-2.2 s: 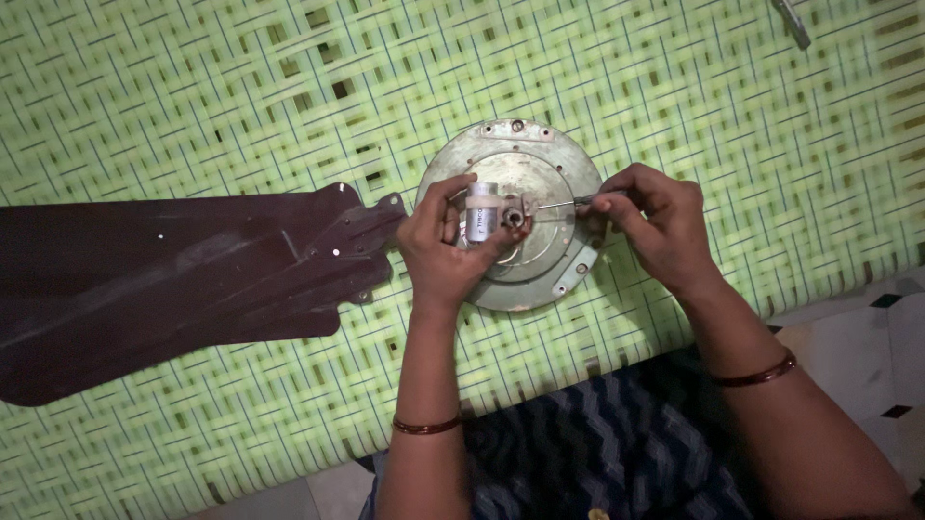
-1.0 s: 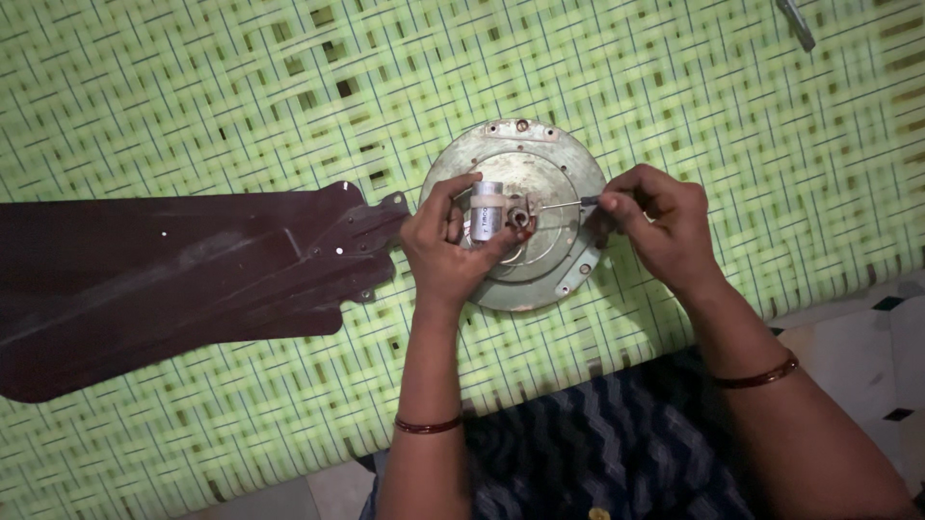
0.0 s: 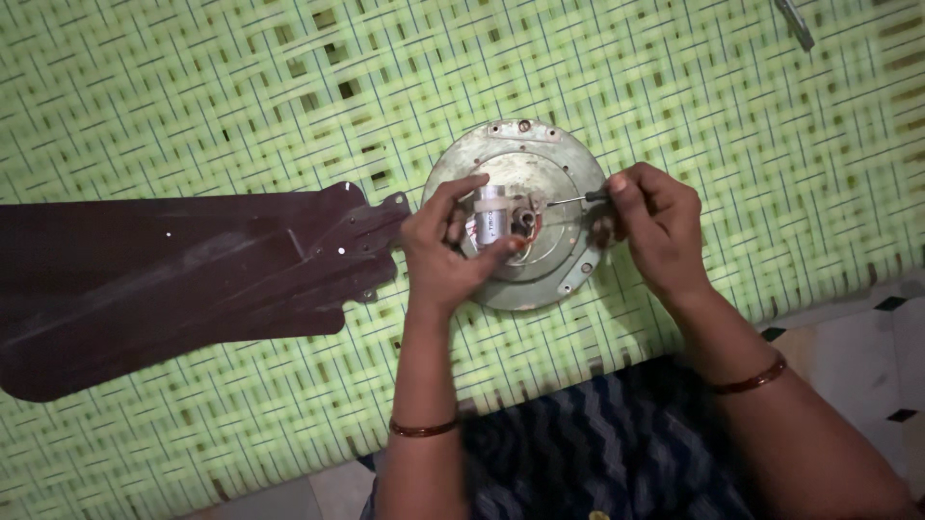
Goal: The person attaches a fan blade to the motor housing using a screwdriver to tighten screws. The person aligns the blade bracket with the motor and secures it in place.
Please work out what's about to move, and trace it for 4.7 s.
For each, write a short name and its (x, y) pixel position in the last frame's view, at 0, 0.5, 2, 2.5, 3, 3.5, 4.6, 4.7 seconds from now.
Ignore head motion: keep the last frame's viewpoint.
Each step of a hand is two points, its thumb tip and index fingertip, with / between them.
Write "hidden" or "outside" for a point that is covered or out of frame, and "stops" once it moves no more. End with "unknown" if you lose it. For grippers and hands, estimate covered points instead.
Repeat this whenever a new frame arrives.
small black-handled screwdriver: (596, 196) (609, 177) hidden hidden hidden hidden (608, 226) (607, 227)
left hand: (521, 238)/(483, 185) (503, 244)/(465, 202) (513, 278)/(503, 233) (515, 267)/(506, 227) (516, 265)/(503, 234) (515, 269)/(491, 241) (531, 279)/(510, 190) (533, 282)/(510, 191)
right hand: (617, 181)/(603, 201) (617, 180)/(623, 172) (560, 255)/(560, 236) (567, 248)/(559, 232) (562, 259)/(550, 243) (554, 259)/(551, 242) (569, 230)/(564, 212) (566, 233)/(564, 219)

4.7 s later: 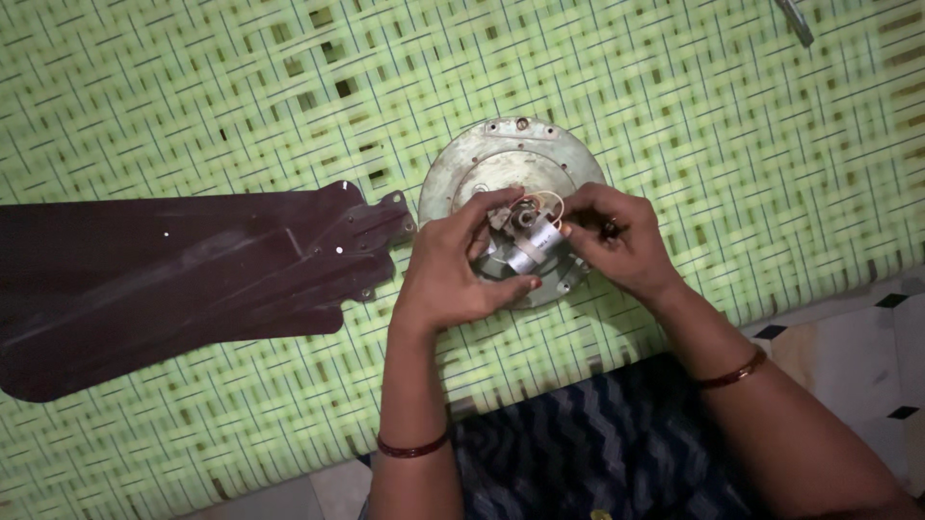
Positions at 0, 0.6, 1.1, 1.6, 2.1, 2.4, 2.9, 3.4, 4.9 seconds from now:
left hand: (532, 282)/(510, 190) (529, 285)/(509, 190) (543, 268)/(511, 195) (531, 247)/(503, 195) (530, 234)/(508, 211) (527, 238)/(509, 207) (501, 230)/(496, 177) (496, 219)/(508, 186) (460, 297)/(449, 240)
right hand: (565, 232)/(564, 219) (567, 226)/(567, 225) (579, 199)/(577, 213) (554, 265)/(558, 178) (553, 239)/(573, 200) (555, 243)/(575, 214) (597, 208)/(606, 189) (612, 182)/(605, 171) (582, 177)/(570, 164)

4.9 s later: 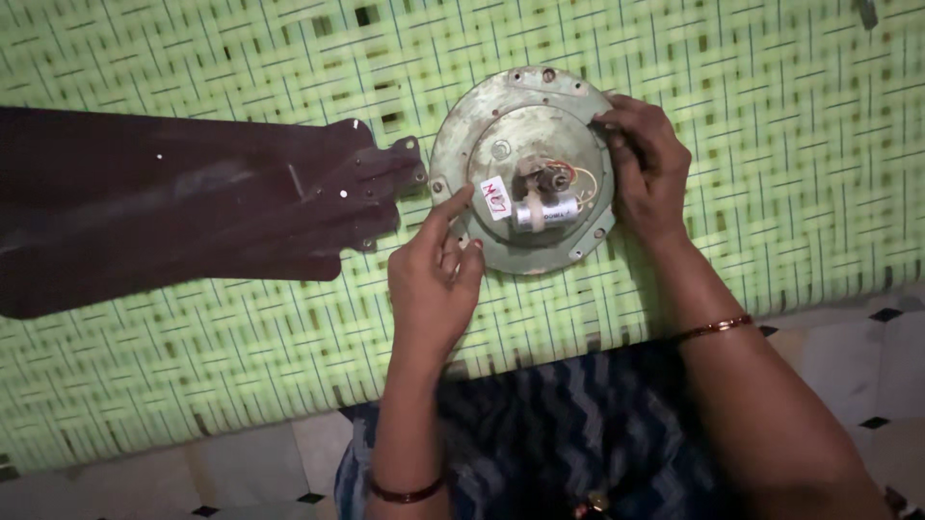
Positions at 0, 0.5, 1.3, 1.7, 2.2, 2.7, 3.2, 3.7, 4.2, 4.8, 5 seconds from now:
small black-handled screwdriver: hidden hidden hidden (658, 153) (664, 165) (651, 196) (648, 199) (644, 199) (632, 214) (644, 191) (627, 204)
left hand: (472, 251)/(467, 191) (498, 229)/(515, 161) (497, 187)/(499, 161) (498, 177)/(501, 148) (501, 185)/(505, 153) (503, 190)/(513, 150) (568, 213)/(520, 161) (560, 189)/(516, 160) stops
right hand: (613, 136)/(603, 119) (614, 142)/(600, 124) (633, 168)/(611, 127) (657, 165)/(656, 148) (671, 168)/(672, 158) (653, 202)/(656, 190) (653, 204)/(652, 191) (645, 206)/(646, 195) (615, 225)/(613, 221) (646, 194)/(644, 191) (630, 208)/(627, 199)

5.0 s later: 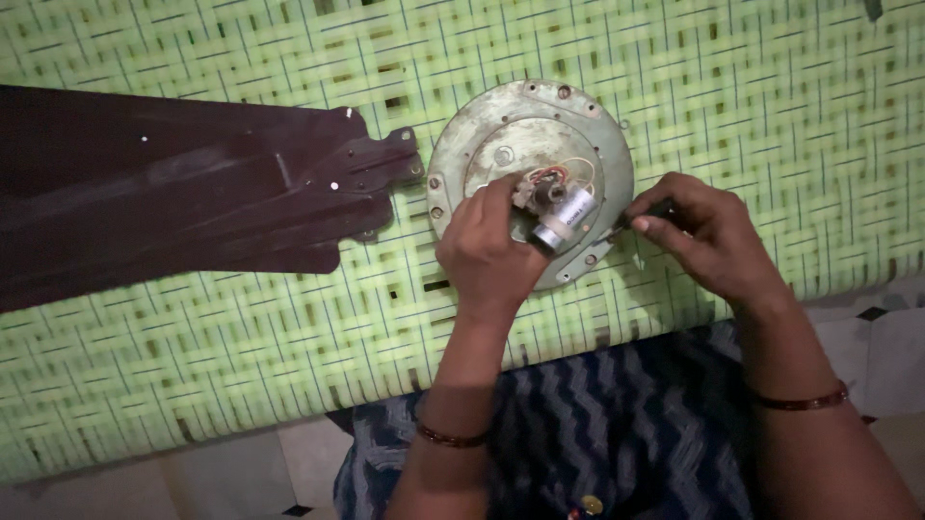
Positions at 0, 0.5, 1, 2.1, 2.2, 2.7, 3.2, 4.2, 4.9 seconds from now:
small black-handled screwdriver: (634, 221) (675, 199) (657, 201) (654, 187) (654, 187) (651, 184) (651, 186) (660, 224) (655, 238)
left hand: (565, 206)/(517, 178) (558, 199)/(508, 171) (559, 202)/(503, 173) (564, 206)/(512, 178) (566, 204)/(512, 179) (569, 203)/(512, 180) (568, 203)/(515, 179) (559, 199)/(510, 173) (570, 232)/(520, 168)
right hand: (637, 225)/(635, 216) (672, 201)/(676, 194) (666, 185)/(658, 187) (646, 184)/(643, 184) (645, 183)/(642, 185) (639, 183)/(636, 182) (640, 185)/(636, 188) (640, 236)/(653, 218) (650, 251)/(654, 238)

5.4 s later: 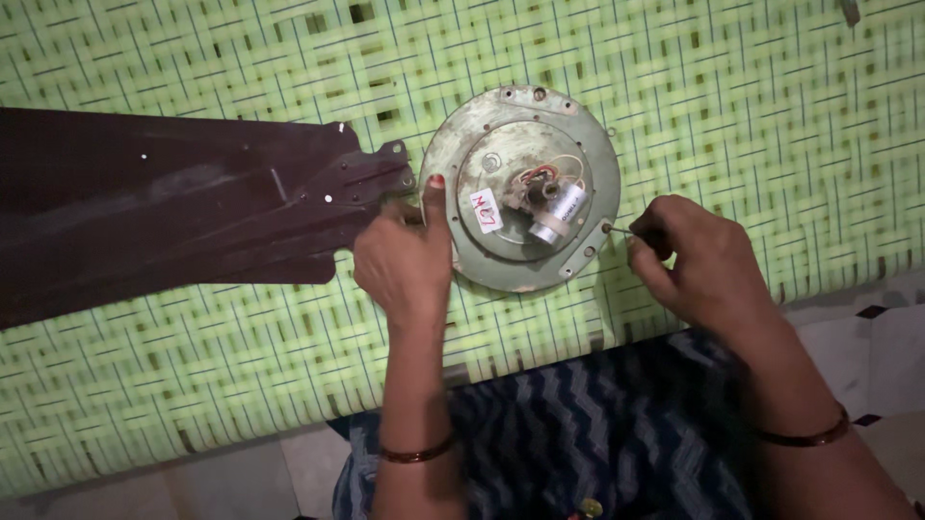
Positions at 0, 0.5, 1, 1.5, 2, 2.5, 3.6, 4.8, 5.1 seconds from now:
round grey-green fan motor housing: (520, 188) (530, 191) (534, 188) (514, 188) (486, 185) (487, 185) (490, 186) (535, 190) (537, 192)
small black-handled screwdriver: (639, 235) (646, 223) (638, 228) (619, 237) (607, 237) (607, 239) (593, 241) (636, 197) (627, 207)
left hand: (437, 181)/(419, 223) (474, 183)/(456, 216) (477, 179)/(463, 202) (462, 185)/(448, 210) (430, 185)/(419, 186) (429, 189)/(419, 185) (446, 196)/(426, 184) (452, 208)/(434, 230) (457, 213)/(441, 230)
right hand: (631, 244)/(646, 234) (657, 240)/(649, 224) (636, 239)/(634, 223) (632, 254)/(610, 231) (606, 245)/(611, 235) (601, 251)/(606, 236) (588, 241)/(592, 237) (642, 201)/(627, 208) (635, 223)/(616, 201)

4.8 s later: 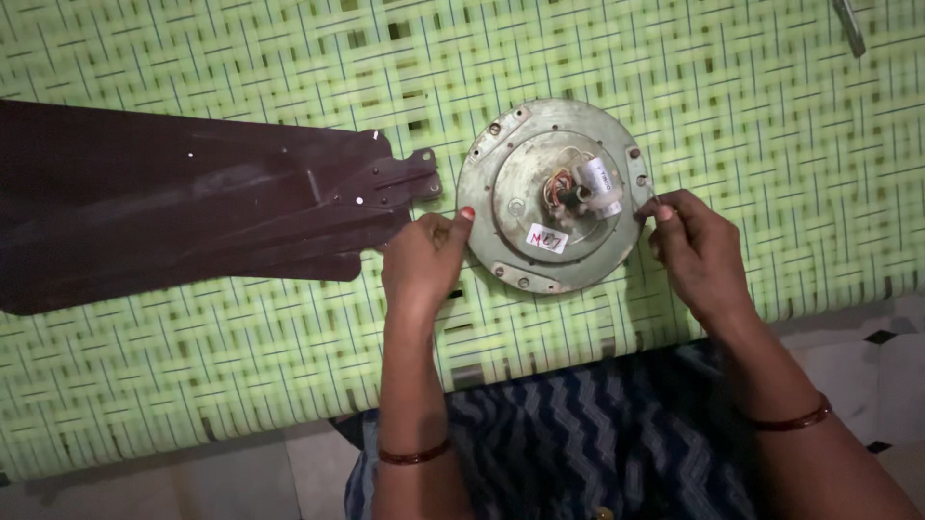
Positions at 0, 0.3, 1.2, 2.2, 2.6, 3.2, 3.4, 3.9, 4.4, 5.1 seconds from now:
round grey-green fan motor housing: (554, 195) (555, 197) (568, 193) (599, 164) (598, 164) (594, 163) (601, 163) (601, 163) (601, 155) (601, 155)
small black-handled screwdriver: (652, 205) (642, 214) (662, 220) (679, 193) (689, 199) (703, 198) (709, 196) (706, 197) (706, 204) (436, 176)
dark brown fan blade: (198, 204) (198, 204) (198, 204) (198, 204) (211, 206) (215, 212) (220, 205) (227, 207) (226, 204) (223, 197)
left hand: (474, 209)/(453, 230) (478, 215)/(459, 231) (491, 218)/(477, 237) (465, 200)/(467, 192) (451, 195)/(462, 188) (484, 193)/(489, 191) (394, 202)/(395, 218) (307, 241)/(314, 265) (345, 208)/(354, 222) (358, 198)/(370, 211)
right hand: (658, 208)/(642, 216) (650, 230)/(632, 209) (633, 218)/(644, 206) (648, 205)/(669, 156) (647, 206)/(671, 157) (653, 189)/(713, 150) (673, 184)/(695, 168) (673, 184)/(694, 165) (685, 179)/(706, 184) (427, 181)/(435, 177)

